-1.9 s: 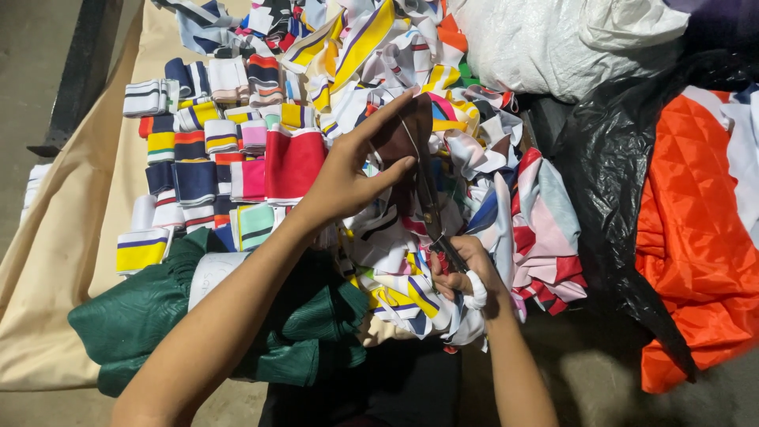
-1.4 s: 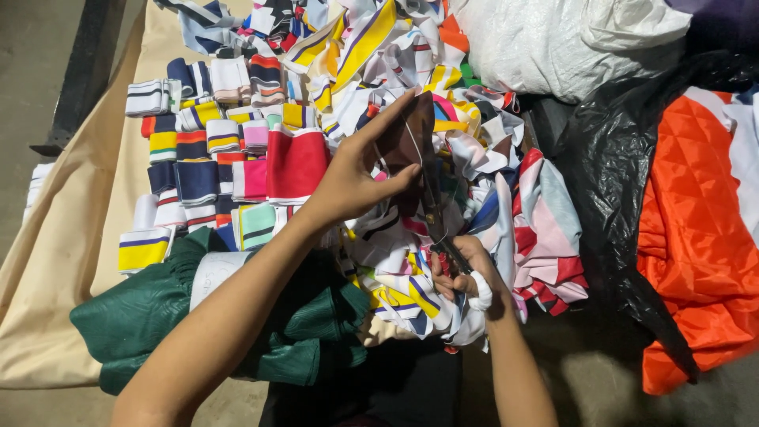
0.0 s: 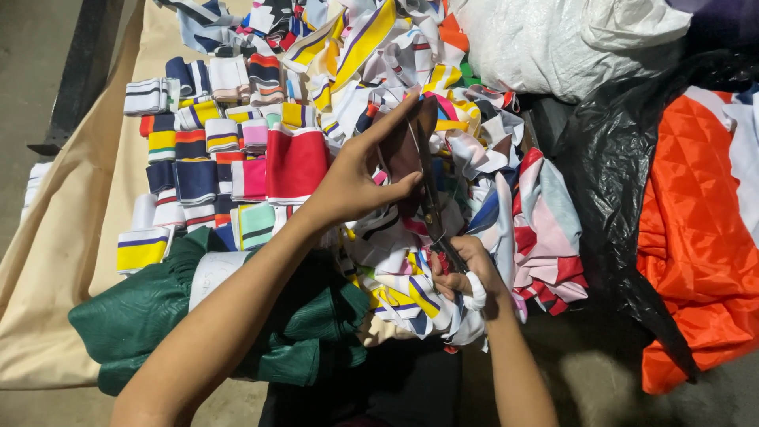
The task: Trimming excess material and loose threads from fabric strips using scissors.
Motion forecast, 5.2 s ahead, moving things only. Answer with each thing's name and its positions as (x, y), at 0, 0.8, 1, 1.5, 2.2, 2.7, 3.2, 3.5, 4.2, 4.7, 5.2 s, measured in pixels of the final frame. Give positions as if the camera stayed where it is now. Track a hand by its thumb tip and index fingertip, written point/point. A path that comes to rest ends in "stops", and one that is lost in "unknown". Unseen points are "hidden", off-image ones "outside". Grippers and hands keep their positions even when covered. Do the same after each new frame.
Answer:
left hand: (419, 177)/(414, 89) (419, 175)/(411, 88) (410, 149)/(400, 87) (420, 165)/(416, 102) (422, 168)/(416, 103) (422, 169)/(417, 102) (422, 175)/(417, 100) (422, 175)/(417, 98) (422, 181)/(414, 92) stops

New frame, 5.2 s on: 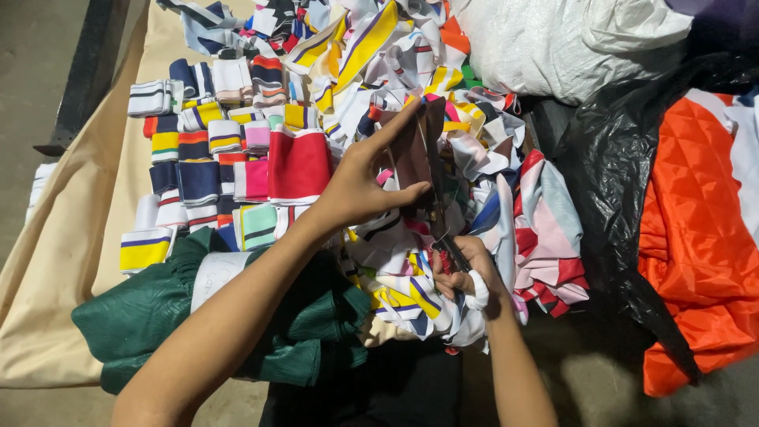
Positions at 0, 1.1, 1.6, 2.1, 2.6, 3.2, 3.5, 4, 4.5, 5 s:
brown fabric strip with white stripe: (413, 151) (407, 144) (393, 129) (409, 146) (410, 146) (410, 148) (410, 148) (415, 152) (413, 147) (411, 147)
left hand: (424, 186)/(418, 93) (420, 170)/(410, 93) (412, 164)/(395, 83) (426, 186)/(419, 96) (426, 188)/(419, 97) (426, 187)/(419, 96) (428, 189)/(420, 97) (425, 191)/(415, 90) (428, 178)/(417, 91) (418, 169)/(416, 100)

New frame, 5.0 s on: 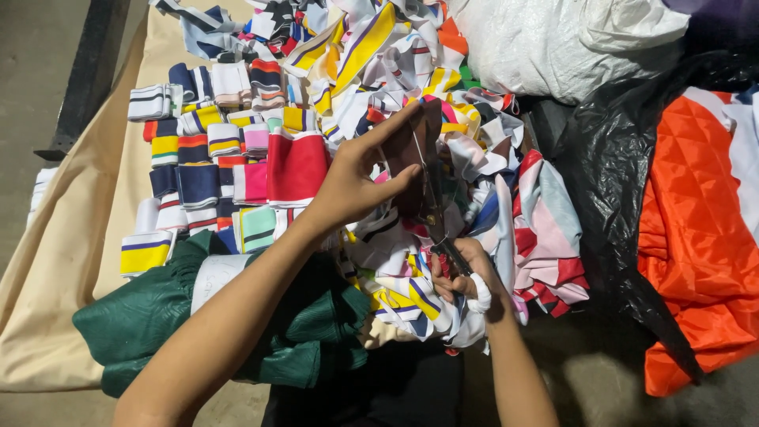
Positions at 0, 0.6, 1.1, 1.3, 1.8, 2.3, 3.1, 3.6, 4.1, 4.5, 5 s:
left hand: (417, 170)/(414, 101) (420, 178)/(414, 101) (422, 180)/(414, 101) (422, 181)/(416, 102) (423, 186)/(417, 99) (420, 173)/(413, 92) (421, 180)/(416, 103) (419, 181)/(413, 97) (421, 186)/(413, 95) (422, 188)/(413, 96) (420, 192)/(413, 97)

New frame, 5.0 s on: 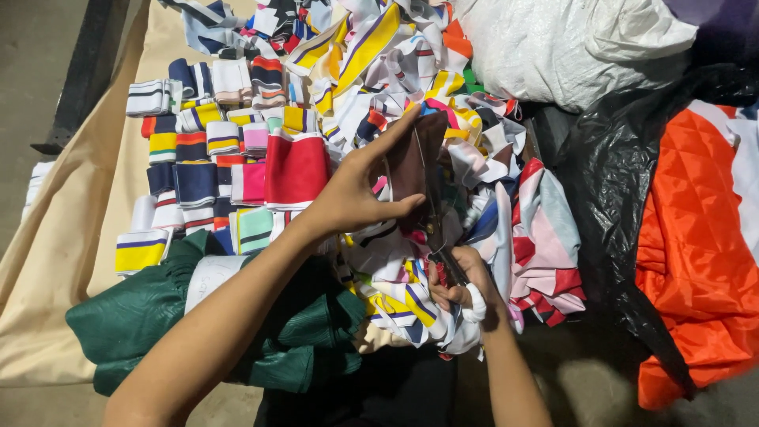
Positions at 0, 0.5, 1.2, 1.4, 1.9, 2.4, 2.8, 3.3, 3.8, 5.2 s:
left hand: (421, 199)/(417, 103) (420, 185)/(417, 104) (413, 180)/(413, 105) (412, 181)/(414, 104) (409, 183)/(411, 106) (411, 187)/(413, 109) (410, 188)/(413, 106) (407, 188)/(407, 99) (408, 179)/(408, 110) (415, 183)/(412, 103)
right hand: (446, 298)/(432, 284) (445, 296)/(431, 282) (439, 304)/(429, 286) (442, 301)/(430, 285) (436, 303)/(425, 289) (435, 298)/(426, 285) (429, 298)/(426, 286) (431, 295)/(427, 284) (437, 299)/(426, 283) (430, 295)/(425, 282)

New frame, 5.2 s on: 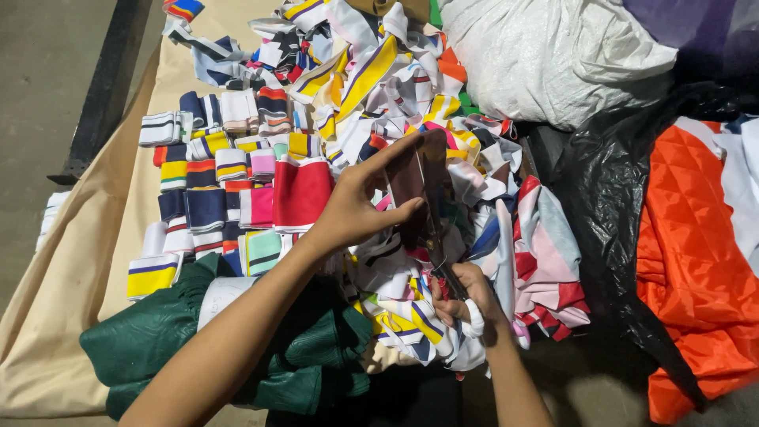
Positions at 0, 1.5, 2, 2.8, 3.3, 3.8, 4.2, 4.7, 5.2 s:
left hand: (423, 201)/(419, 127) (424, 210)/(420, 127) (424, 212)/(422, 129) (424, 199)/(421, 134) (425, 207)/(424, 131) (425, 213)/(421, 130) (424, 213)/(420, 128) (423, 218)/(418, 129) (422, 194)/(420, 128)

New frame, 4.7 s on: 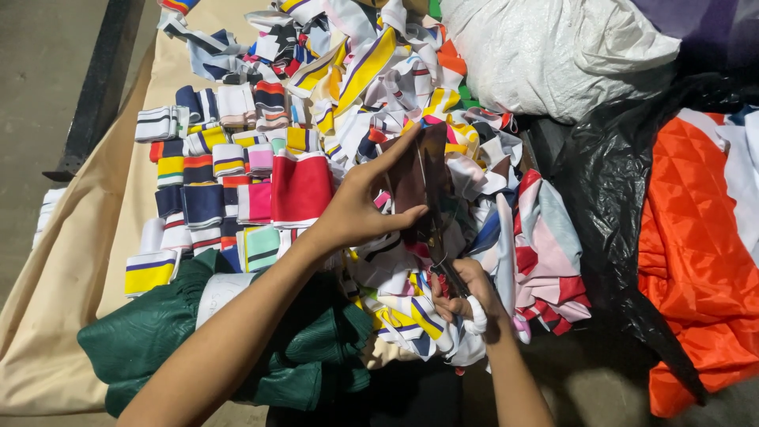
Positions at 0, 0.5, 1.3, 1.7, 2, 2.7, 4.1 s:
left hand: (423, 214)/(417, 123) (421, 190)/(419, 122) (427, 208)/(421, 122) (429, 211)/(422, 123) (430, 211)/(420, 121) (421, 198)/(418, 127) (420, 209)/(418, 125)

